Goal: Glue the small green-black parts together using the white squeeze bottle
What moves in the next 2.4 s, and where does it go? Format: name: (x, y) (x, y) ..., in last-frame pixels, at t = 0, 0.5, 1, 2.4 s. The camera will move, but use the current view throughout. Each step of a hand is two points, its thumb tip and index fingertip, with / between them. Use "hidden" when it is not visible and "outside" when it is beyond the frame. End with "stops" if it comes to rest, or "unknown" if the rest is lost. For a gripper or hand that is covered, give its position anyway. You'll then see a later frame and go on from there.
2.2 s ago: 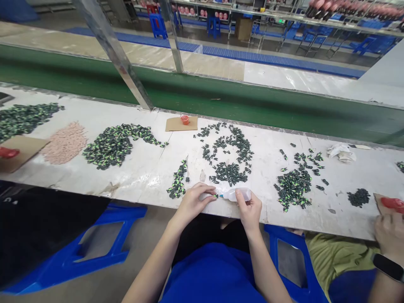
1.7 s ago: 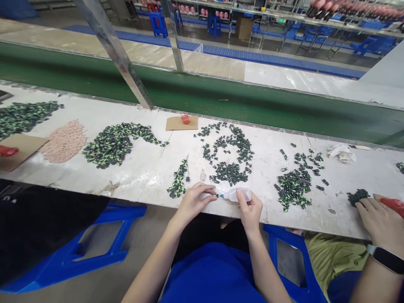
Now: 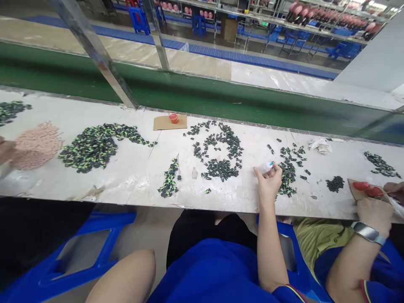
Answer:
small green-black part: (208, 191) (208, 191) (208, 191) (215, 186)
small black piece: hidden (237, 176) (236, 170) (217, 185)
right hand: (255, 168)/(270, 164) (238, 177)/(235, 176) (237, 171)/(234, 170) (219, 186)/(219, 182)

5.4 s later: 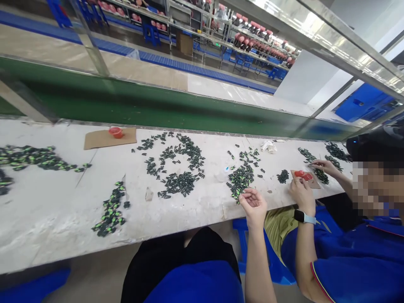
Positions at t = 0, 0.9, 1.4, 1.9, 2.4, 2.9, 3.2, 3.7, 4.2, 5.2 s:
white squeeze bottle with blue tip: (222, 173) (222, 173) (222, 173) (222, 173) (216, 180) (209, 189) (197, 193) (197, 192) (198, 192) (220, 171)
small green-black part: hidden (195, 191) (197, 199) hidden hidden hidden hidden hidden hidden hidden
small green-black part: hidden hidden hidden hidden (168, 192) (179, 201) stops
right hand: (240, 195)/(244, 191) (196, 193)/(200, 182) (201, 199)/(205, 195) (219, 173)/(229, 168) (214, 182)/(216, 179) (207, 187)/(207, 190) (199, 188)/(201, 195) (198, 188)/(199, 195) (199, 187)/(201, 196) (217, 178)/(225, 176)

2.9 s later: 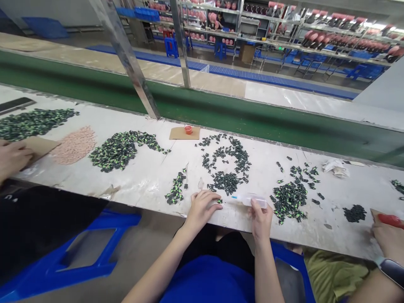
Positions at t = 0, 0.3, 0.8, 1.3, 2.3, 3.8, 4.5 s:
white squeeze bottle with blue tip: (252, 200) (240, 200) (240, 199) (240, 199) (267, 186) (262, 182) (262, 182)
small green-black part: (220, 201) (220, 201) (220, 201) (220, 201) (220, 201) (218, 199) (221, 193)
left hand: (220, 204)/(220, 200) (218, 202)/(219, 200) (218, 202)/(219, 201) (217, 202)/(219, 201) (218, 202)/(219, 201) (214, 199)/(217, 199) (219, 194)/(222, 192)
right hand: (250, 198)/(248, 201) (242, 196)/(241, 203) (240, 195)/(239, 202) (241, 195)/(241, 204) (261, 191)/(270, 192) (236, 182)/(231, 182) (236, 182)/(231, 183)

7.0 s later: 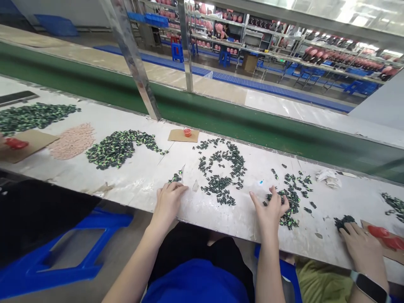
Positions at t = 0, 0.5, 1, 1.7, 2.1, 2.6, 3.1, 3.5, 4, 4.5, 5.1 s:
white squeeze bottle with blue tip: (256, 187) (249, 199) (236, 205) (233, 203) (233, 202) (234, 203) (254, 194) stops
small black piece: hidden hidden hidden hidden hidden hidden hidden hidden (204, 190) (226, 200) (219, 204)
left hand: (178, 191)/(188, 190) (208, 202)/(212, 201) (209, 204)/(212, 200) (209, 203)/(211, 202) (209, 202)/(210, 202) (209, 202)/(210, 202) (209, 203)/(210, 201) (200, 190)/(203, 191) (193, 199)/(195, 199) (210, 203)/(215, 201) (210, 203)/(217, 202)
right hand: (253, 192)/(269, 187) (243, 200)/(249, 200) (234, 201)/(234, 206) (230, 200)/(229, 202) (231, 199)/(230, 202) (231, 200)/(230, 204) (248, 198)/(259, 199) (245, 200)/(269, 194) (205, 194)/(204, 195) (227, 200)/(223, 205) (221, 207)/(218, 205)

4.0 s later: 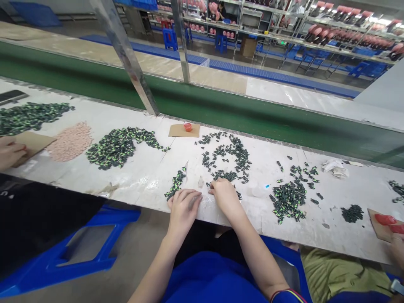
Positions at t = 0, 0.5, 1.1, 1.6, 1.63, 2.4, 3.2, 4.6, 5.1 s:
white squeeze bottle with blue tip: (260, 190) (260, 190) (260, 190) (260, 190) (260, 190) (260, 190) (260, 190) (263, 198) (247, 204)
small green-black part: (219, 198) (219, 198) (223, 200) (223, 203) (223, 203) (227, 211) (228, 212) hidden hidden
small green-black part: hidden hidden hidden hidden hidden hidden hidden (215, 194) (221, 203)
small black piece: (209, 186) (233, 195) (226, 200) (224, 202) (224, 202) (229, 211) (229, 211) hidden hidden
left hand: (199, 195)/(201, 195) (216, 199)/(222, 196) (217, 199)/(224, 198) (219, 202)/(225, 202) (219, 202)/(225, 202) (220, 207)/(227, 213) (219, 207)/(228, 211) (209, 193)/(216, 192) (219, 205)/(222, 200)
right hand: (211, 189)/(209, 191) (234, 195)/(230, 201) (228, 202)/(225, 201) (225, 204)/(223, 203) (225, 204)/(223, 203) (226, 213)/(227, 218) (226, 213)/(228, 220) (260, 199)/(262, 197) (246, 199)/(247, 205)

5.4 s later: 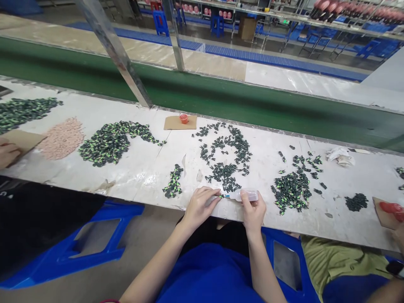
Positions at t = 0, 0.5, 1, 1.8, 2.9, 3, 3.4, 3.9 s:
white squeeze bottle with blue tip: (244, 195) (243, 195) (243, 195) (259, 188) (258, 178) stops
right hand: (243, 191)/(243, 196) (242, 190)/(243, 197) (244, 190)/(245, 198) (256, 190)/(266, 193) (227, 200)/(229, 196) stops

